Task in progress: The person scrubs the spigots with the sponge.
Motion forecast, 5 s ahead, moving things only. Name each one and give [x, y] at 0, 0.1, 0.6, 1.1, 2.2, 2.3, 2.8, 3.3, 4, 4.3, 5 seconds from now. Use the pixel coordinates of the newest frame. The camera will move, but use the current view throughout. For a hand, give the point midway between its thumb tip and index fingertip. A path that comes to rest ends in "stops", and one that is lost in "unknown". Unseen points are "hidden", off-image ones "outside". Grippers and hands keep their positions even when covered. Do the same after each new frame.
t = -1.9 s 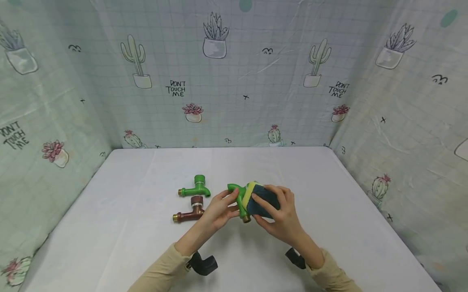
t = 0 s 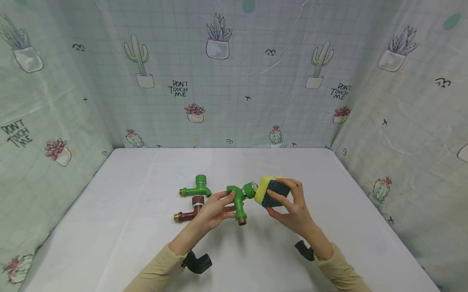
green spigot: [240, 200] [240, 201] [245, 210] [250, 219] [250, 215] [251, 215] [245, 216] [245, 215] [248, 218] stops
yellow and dark green sponge: [272, 192] [271, 193] [267, 196] [261, 201] [267, 197] [268, 197] [266, 201] [267, 202] [265, 201] stops
left hand: [236, 193] [235, 192] [243, 199] [242, 194] [246, 197] [246, 198] [247, 207] [244, 207] [245, 209] [249, 207] [245, 214]
right hand: [266, 201] [266, 202] [261, 203] [255, 209] [265, 203] [265, 202] [260, 206] stops

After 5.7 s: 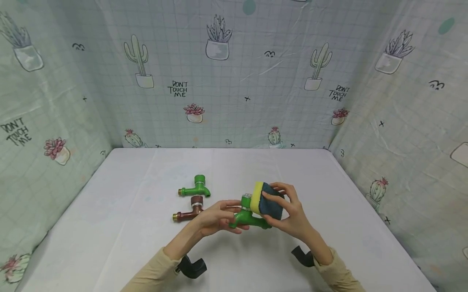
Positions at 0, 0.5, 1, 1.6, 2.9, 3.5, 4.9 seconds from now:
green spigot: [247, 216] [246, 203] [243, 203] [240, 211] stops
yellow and dark green sponge: [267, 200] [269, 197] [268, 198] [267, 197] [261, 206] [263, 198] [262, 213]
left hand: [241, 212] [241, 198] [237, 194] [236, 203] [241, 198] stops
right hand: [262, 205] [266, 202] [262, 204] [261, 202] [252, 215] [253, 203] [253, 220]

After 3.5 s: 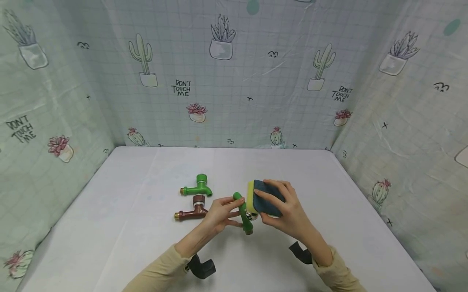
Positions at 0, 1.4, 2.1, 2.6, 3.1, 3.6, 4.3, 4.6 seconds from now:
green spigot: [244, 213] [243, 213] [248, 223] [242, 204] [239, 198] [237, 202] [248, 228] [250, 226]
yellow and dark green sponge: [265, 198] [265, 213] [264, 204] [273, 206] [277, 206] [276, 202] [267, 204] [266, 205]
left hand: [242, 199] [243, 200] [247, 204] [236, 195] [227, 190] [229, 197] [253, 219] [256, 219]
right hand: [255, 203] [255, 220] [255, 210] [263, 211] [269, 213] [271, 210] [259, 212] [259, 213]

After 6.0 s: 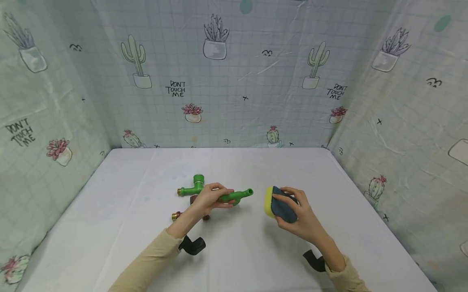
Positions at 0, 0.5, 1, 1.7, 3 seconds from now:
green spigot: [235, 196] [234, 203] [233, 209] stops
yellow and dark green sponge: [281, 204] [280, 205] [278, 205] [277, 201] [280, 194]
left hand: [228, 192] [225, 199] [218, 203] [221, 202] [204, 196]
right hand: [274, 208] [274, 209] [271, 209] [270, 205] [274, 196]

